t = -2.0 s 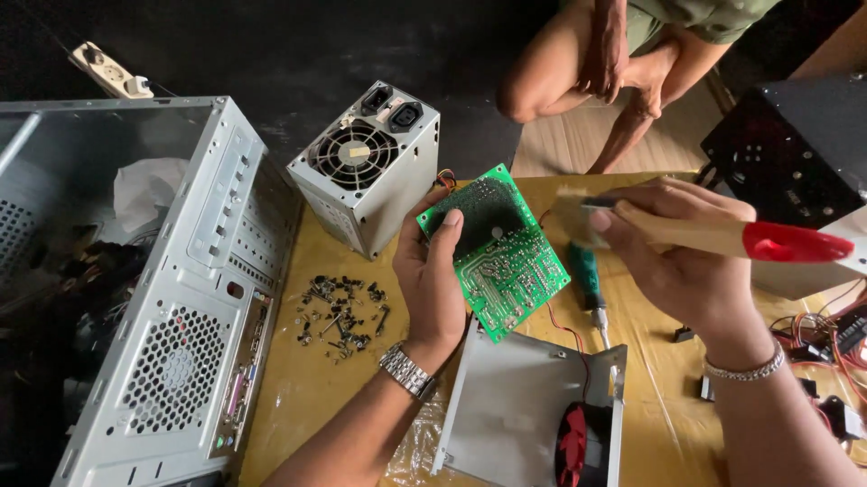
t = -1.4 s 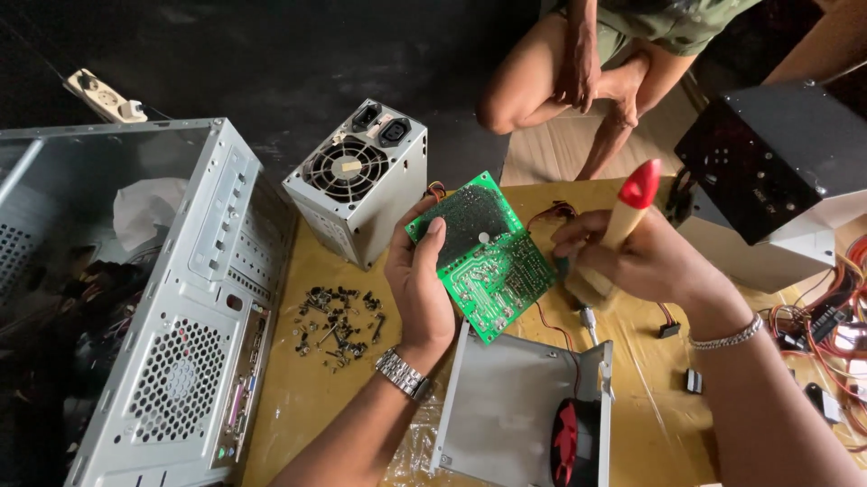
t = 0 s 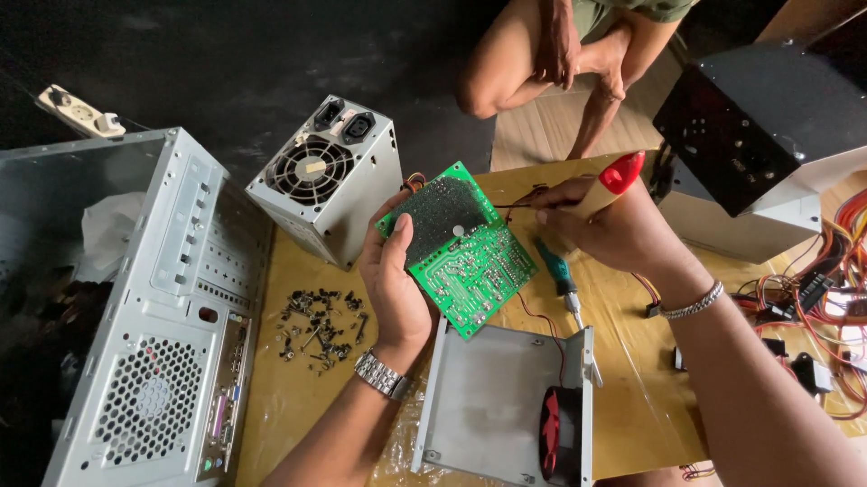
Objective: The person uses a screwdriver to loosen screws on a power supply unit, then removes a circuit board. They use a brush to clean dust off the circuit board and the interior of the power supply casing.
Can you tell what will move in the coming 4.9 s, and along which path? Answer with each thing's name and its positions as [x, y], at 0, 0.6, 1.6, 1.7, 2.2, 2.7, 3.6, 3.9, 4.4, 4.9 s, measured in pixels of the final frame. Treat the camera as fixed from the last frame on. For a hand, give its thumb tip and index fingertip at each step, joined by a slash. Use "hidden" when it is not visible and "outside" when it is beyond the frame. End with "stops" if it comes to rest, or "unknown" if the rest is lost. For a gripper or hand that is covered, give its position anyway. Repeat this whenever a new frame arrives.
green circuit board: [457, 249] [468, 253] [473, 256] [471, 258] [466, 261] [474, 258] [475, 266] [477, 265] [480, 266] [486, 262]
wooden paintbrush with red-tipped handle: [592, 202] [603, 198] [577, 224] [598, 218] [496, 402] [469, 394] [468, 484] [487, 480] outside [517, 444]
left hand: [410, 211]/[408, 184] [428, 214]/[433, 211] [457, 230]/[438, 210] [455, 232]/[430, 210] [450, 237]/[439, 227] [454, 237]/[432, 214] [452, 239]/[440, 219] [453, 239]/[444, 219] [455, 239]/[444, 217] [469, 238]/[444, 214]
right hand: [545, 220]/[535, 203] [541, 193]/[550, 191] [530, 234]/[550, 235] [548, 230]/[554, 224] [461, 423]/[469, 406] [434, 402]/[427, 393] outside/[437, 481] outside/[458, 486] outside [478, 450]/[501, 462]

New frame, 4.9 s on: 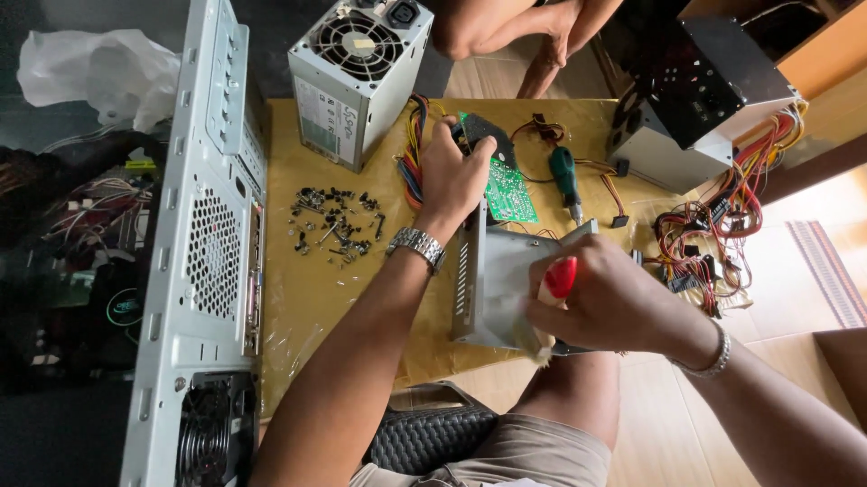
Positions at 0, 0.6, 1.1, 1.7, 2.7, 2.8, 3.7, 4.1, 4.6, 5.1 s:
green circuit board: [500, 170] [499, 173] [500, 172] [500, 169] [497, 171] [498, 171] [504, 173] [511, 177] [529, 176] [538, 171]
wooden paintbrush with red-tipped handle: [549, 304] [557, 290] [692, 250] [609, 258] [609, 258] [609, 258] [609, 258] [609, 258] [609, 258] [678, 246]
left hand: [494, 143]/[459, 124] [489, 145]/[456, 126] [488, 142]/[463, 125] [487, 132]/[464, 122] [488, 136]/[462, 122] [489, 139]/[464, 122] [487, 135]/[462, 138] [494, 148]/[469, 125] [522, 160]/[504, 123] [527, 153]/[517, 113]
right hand: [524, 307]/[546, 312] [537, 291]/[564, 299] [669, 245]/[668, 232] [629, 284]/[614, 252] [591, 366]/[560, 352] [562, 350]/[586, 325] [664, 332]/[621, 316] [602, 317]/[607, 287] [623, 295]/[594, 278] [654, 258]/[643, 251]

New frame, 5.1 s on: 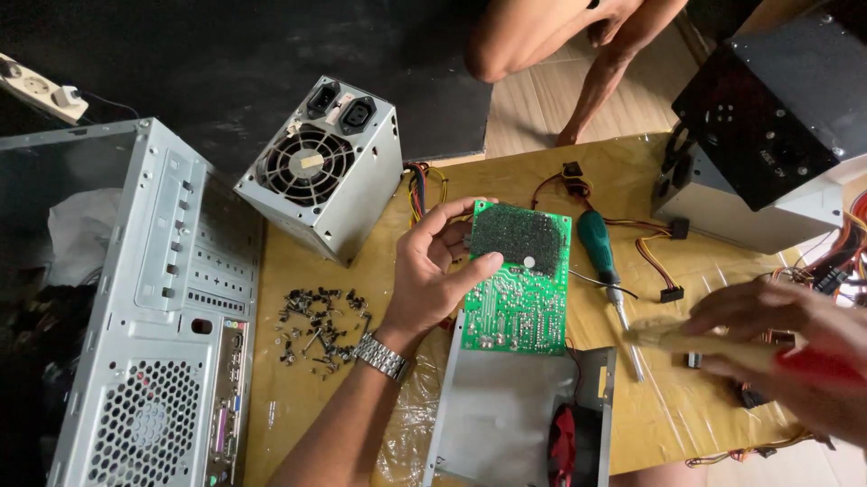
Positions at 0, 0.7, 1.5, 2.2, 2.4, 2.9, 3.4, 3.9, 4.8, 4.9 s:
wooden paintbrush with red-tipped handle: [738, 353] [661, 227] [618, 278] [623, 266] [609, 286] [624, 251] [608, 250] [665, 168] [660, 204] [655, 212]
left hand: [499, 258]/[490, 206] [499, 245]/[485, 201] [500, 245]/[485, 212] [490, 228]/[500, 205] [487, 230]/[504, 205] [489, 230]/[497, 205] [497, 243]/[492, 210] stops
right hand: [704, 365]/[688, 353] [575, 254]/[561, 230] [550, 318]/[522, 312] [545, 295]/[532, 272] [540, 339]/[521, 329] [553, 294]/[545, 290] [571, 301]/[554, 281] [588, 208]/[633, 238] [573, 217]/[569, 182] [566, 249]/[559, 233]

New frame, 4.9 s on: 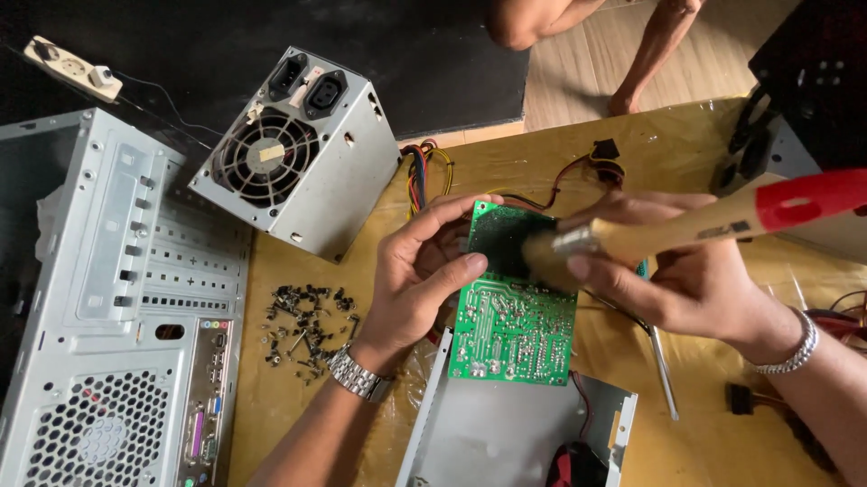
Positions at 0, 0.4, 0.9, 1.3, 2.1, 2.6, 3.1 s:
wooden paintbrush with red-tipped handle: [698, 226] [664, 269] [679, 249] [673, 237] [670, 198] [675, 197] [654, 322]
left hand: [483, 259]/[488, 202] [487, 262]/[488, 205] [492, 264]/[493, 204] [490, 266]/[489, 207] [479, 271]/[485, 207] [477, 270]/[487, 207] [499, 272]/[508, 209]
right hand: [572, 268]/[565, 246] [555, 316]/[544, 283] [564, 248]/[563, 220] [567, 270]/[555, 246] [577, 247]/[559, 197] [571, 253]/[561, 197] [555, 313]/[542, 290]

